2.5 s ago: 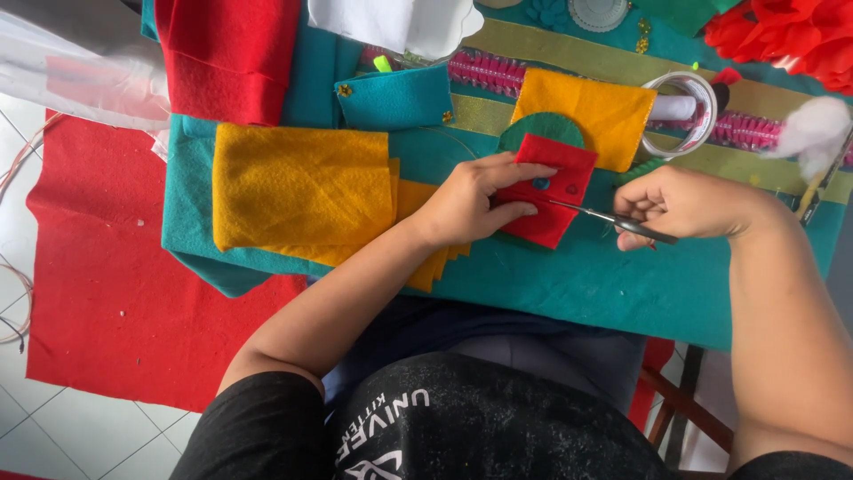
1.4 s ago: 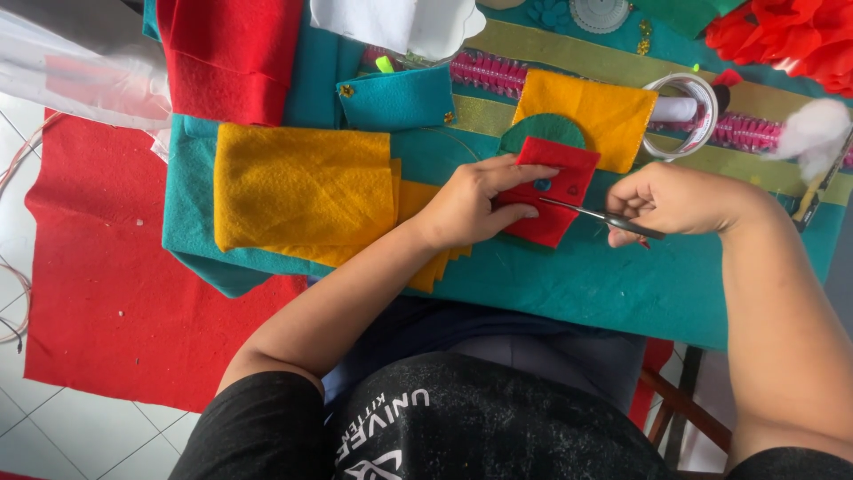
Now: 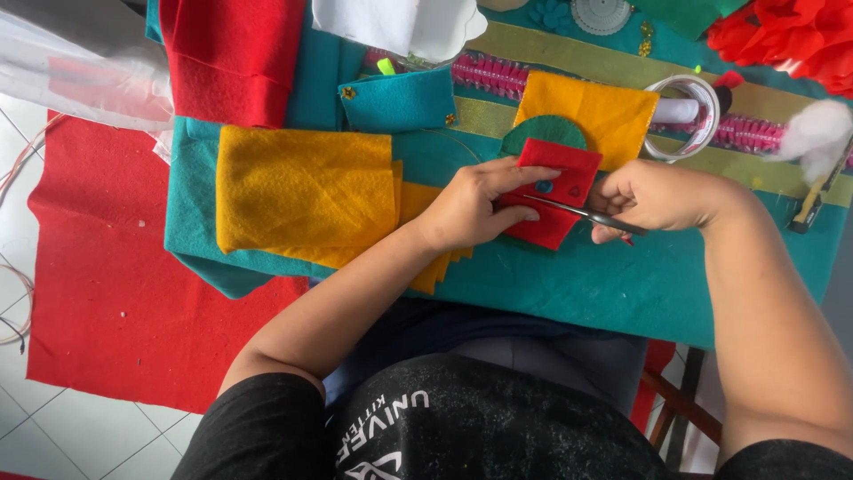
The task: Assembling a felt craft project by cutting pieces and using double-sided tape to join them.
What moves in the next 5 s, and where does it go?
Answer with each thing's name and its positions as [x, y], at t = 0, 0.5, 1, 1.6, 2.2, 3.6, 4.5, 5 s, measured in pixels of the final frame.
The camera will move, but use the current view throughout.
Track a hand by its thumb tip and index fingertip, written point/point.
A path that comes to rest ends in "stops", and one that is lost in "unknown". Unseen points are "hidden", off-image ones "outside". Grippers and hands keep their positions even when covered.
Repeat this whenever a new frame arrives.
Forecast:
black-handled scissors: [589, 216] [582, 213] [576, 212] [569, 208] [566, 208] [698, 249] stops
red felt pouch with blue button: [557, 173] [556, 174] [557, 173] [557, 172] [556, 172] [607, 305] [744, 253] [744, 253]
plain red felt rectangle: [542, 229] [543, 229] [542, 230] [542, 230] [541, 229] [535, 211] [538, 210] [549, 213]
left hand: [536, 212]/[553, 171] [534, 213]/[552, 171] [535, 212]/[552, 171] [535, 212]/[551, 169] [535, 213]/[551, 169] [583, 319]/[589, 311] [480, 242]/[475, 222] [481, 238]/[477, 233]
right hand: [593, 240]/[592, 235] [585, 238]/[583, 232] [579, 237]/[582, 231] [572, 235]/[566, 221] [571, 233]/[560, 215] [608, 288]/[600, 285] [561, 219]/[565, 232] [574, 218]/[575, 230]

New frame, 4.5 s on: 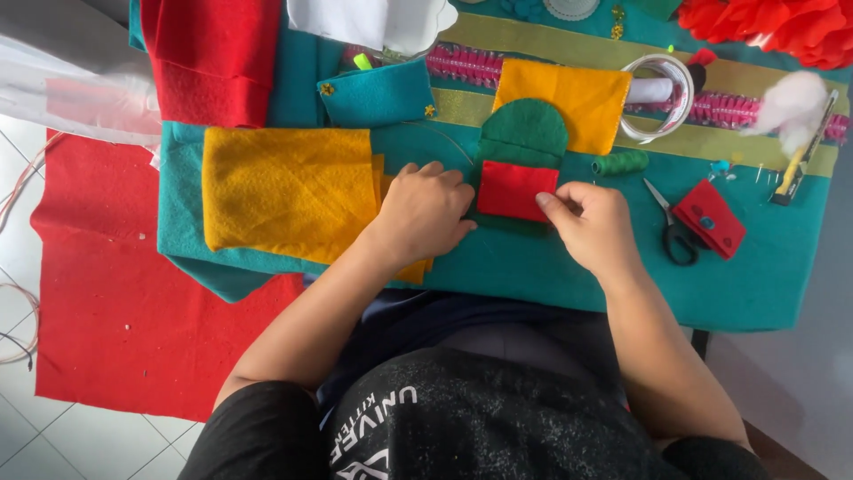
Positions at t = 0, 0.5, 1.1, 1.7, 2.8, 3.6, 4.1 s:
black-handled scissors: [672, 219] [672, 219] [682, 224] [651, 244] [532, 257] [531, 246] [548, 245]
plain red felt rectangle: [517, 191] [528, 192] [526, 193] [524, 195] [529, 180] [531, 173] [534, 166]
left hand: [464, 227]/[458, 207] [464, 222]/[460, 217] [492, 198]/[465, 177] [509, 210]/[509, 138] [496, 201]/[509, 189] [489, 214]/[515, 179] [489, 215]/[516, 176]
right hand: [542, 200]/[547, 213] [555, 197]/[557, 210] [679, 243]/[701, 229] [656, 277]/[660, 261] [540, 299]/[555, 272] [539, 273]/[547, 261] [555, 280]/[562, 258]

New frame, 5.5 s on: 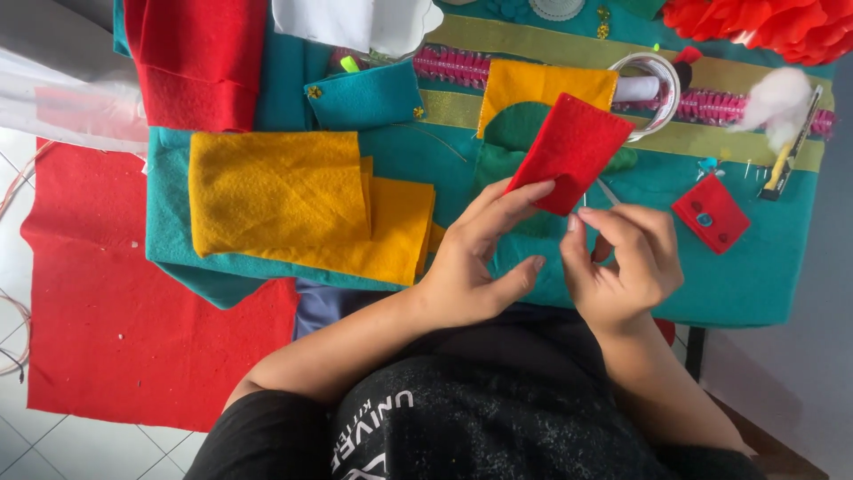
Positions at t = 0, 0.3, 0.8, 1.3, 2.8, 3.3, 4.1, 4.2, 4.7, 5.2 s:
plain red felt rectangle: [569, 153] [563, 152] [562, 151] [479, 117] [522, 196] [521, 191] [525, 197] [523, 196] [530, 205] [530, 205]
white double-sided tape roll: [644, 96] [644, 96] [644, 96] [644, 96] [644, 96] [680, 86] [597, 318] [592, 314] [588, 263] [541, 258]
small black felt circle: [682, 76] [682, 76] [682, 76] [682, 76] [682, 76] hidden hidden hidden hidden [561, 254]
left hand: [543, 256]/[548, 184] [543, 253]/[546, 183] [535, 239]/[538, 175] [477, 179]/[461, 146] [497, 197]/[515, 179] [504, 196]/[502, 209] [519, 192]/[517, 154] [514, 185]/[506, 163] [544, 223]/[538, 161] [554, 297]/[572, 239]
right hand: [581, 207]/[588, 200] [570, 208]/[573, 205] [606, 236]/[604, 236] [820, 214]/[810, 242] [667, 156]/[659, 152] [692, 134]/[701, 112] [623, 332]/[612, 302] [619, 328]/[606, 299] [611, 291]/[611, 257] [571, 251]/[579, 242]

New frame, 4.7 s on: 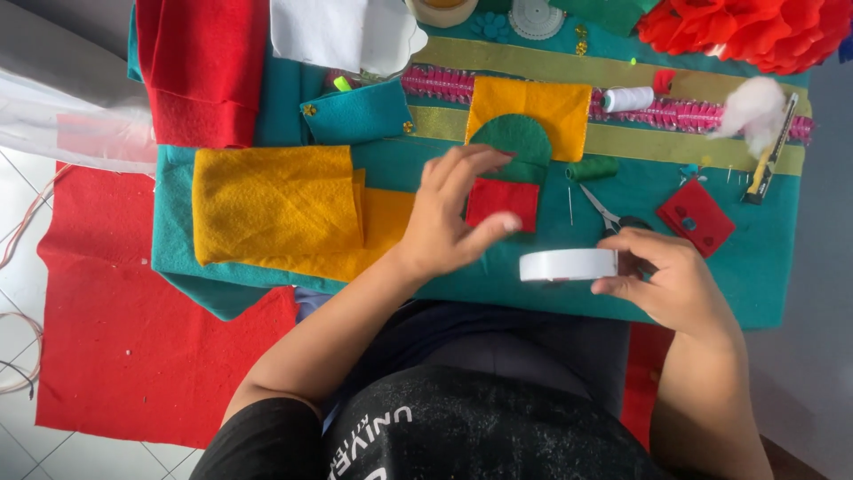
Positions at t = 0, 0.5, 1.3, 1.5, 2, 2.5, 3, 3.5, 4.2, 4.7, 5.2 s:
black-handled scissors: [612, 221] [612, 221] [612, 221] [612, 221] [621, 226] [640, 246] [533, 239] [555, 246] [594, 264] [590, 250] [578, 242]
white double-sided tape roll: [569, 265] [523, 259] [495, 281] [492, 276] [479, 269] [474, 274] [485, 278] [495, 285] [514, 281] stops
small black felt circle: hidden [533, 252] [531, 266] [587, 222] [619, 154] stops
left hand: [518, 224]/[512, 168] [533, 296]/[546, 239] [510, 270]/[526, 260] [507, 254]/[516, 244] [491, 235]/[472, 231] [506, 239]/[484, 234] [491, 240]/[481, 235] [504, 254]/[510, 249] [531, 269]/[528, 244] [528, 269]/[526, 233] [533, 272]/[531, 239]
right hand: [592, 292]/[592, 259] [551, 254]/[559, 245] [534, 268]/[537, 255] [594, 225]/[597, 215] [623, 255]/[643, 229] [619, 275]/[636, 233] [497, 255]/[527, 219] [542, 271]/[565, 230] [607, 310]/[619, 286] [606, 291]/[614, 269] [598, 279]/[605, 262]

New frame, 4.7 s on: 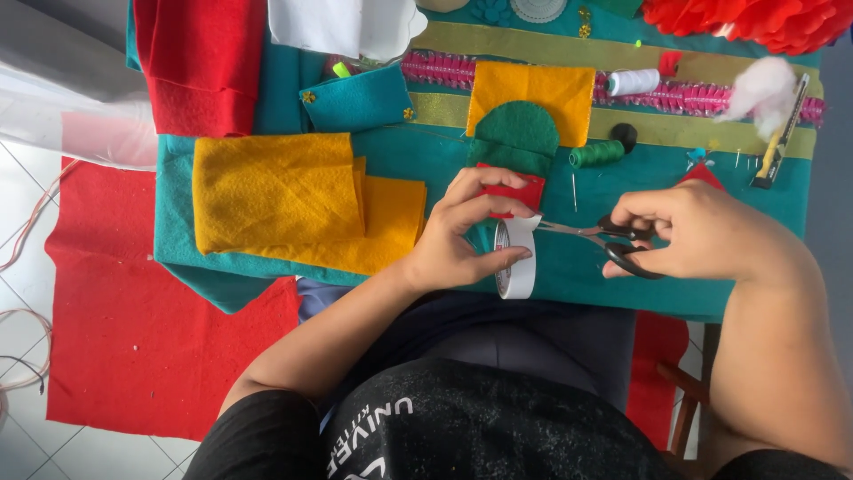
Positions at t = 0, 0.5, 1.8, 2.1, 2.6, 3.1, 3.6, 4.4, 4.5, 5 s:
black-handled scissors: [593, 233] [581, 225] [578, 214] [586, 216] stops
white double-sided tape roll: [514, 259] [516, 260] [519, 269] [519, 273] [518, 276] [515, 273] [513, 272] [511, 244] [511, 245] [508, 256]
small white tape snippet: hidden hidden hidden [556, 248] [555, 249] [721, 157] [716, 153] stops
left hand: [530, 253]/[528, 216] [535, 256]/[533, 222] [541, 272]/[551, 228] [539, 279]/[552, 239] [538, 287]/[556, 243] [529, 288]/[544, 244] [523, 287]/[538, 254] [511, 233]/[512, 215] [510, 232]/[506, 211] [512, 224]/[509, 212]
right hand: [610, 276]/[619, 254] [602, 265]/[609, 247] [574, 238]/[577, 211] [562, 243]/[557, 238] [557, 244]/[556, 238] [728, 161]/[736, 157] [754, 169]/[743, 147] [655, 262]/[666, 238] [569, 294]/[588, 238] [496, 299]/[520, 295]

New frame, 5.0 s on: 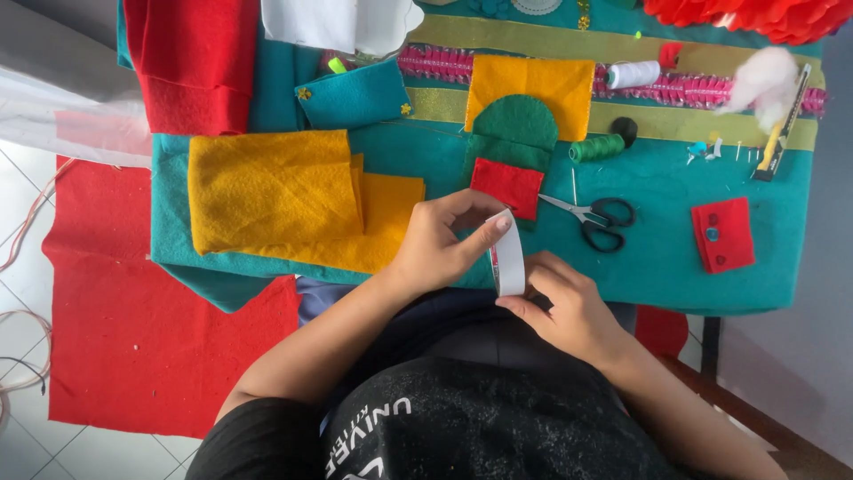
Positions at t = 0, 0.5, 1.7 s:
right hand: [494, 297]/[519, 293] [545, 256]/[552, 261] [553, 228]/[565, 195]

